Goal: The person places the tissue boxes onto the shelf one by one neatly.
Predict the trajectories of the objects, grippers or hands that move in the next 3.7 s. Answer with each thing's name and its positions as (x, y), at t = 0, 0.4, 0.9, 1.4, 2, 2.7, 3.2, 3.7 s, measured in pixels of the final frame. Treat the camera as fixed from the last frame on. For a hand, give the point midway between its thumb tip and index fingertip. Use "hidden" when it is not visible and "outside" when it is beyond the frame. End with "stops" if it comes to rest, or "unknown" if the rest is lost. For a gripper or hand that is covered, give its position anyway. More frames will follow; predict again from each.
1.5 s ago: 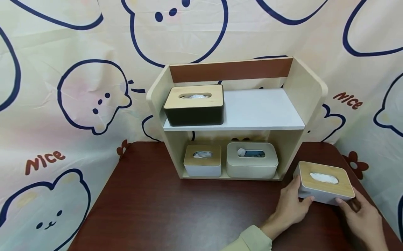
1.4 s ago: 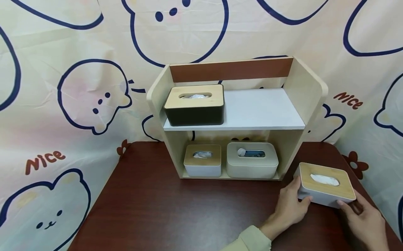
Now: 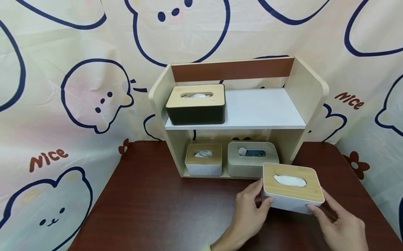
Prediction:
white tissue box with bamboo lid: (292, 188) (271, 178) (252, 165) (250, 158) (251, 159) (259, 156) (266, 145) (270, 120)
left hand: (266, 186) (246, 179) (227, 170) (224, 162) (225, 163) (229, 160) (234, 148) (236, 124)
right hand: (314, 196) (289, 184) (270, 170) (268, 162) (270, 165) (281, 163) (292, 151) (294, 124)

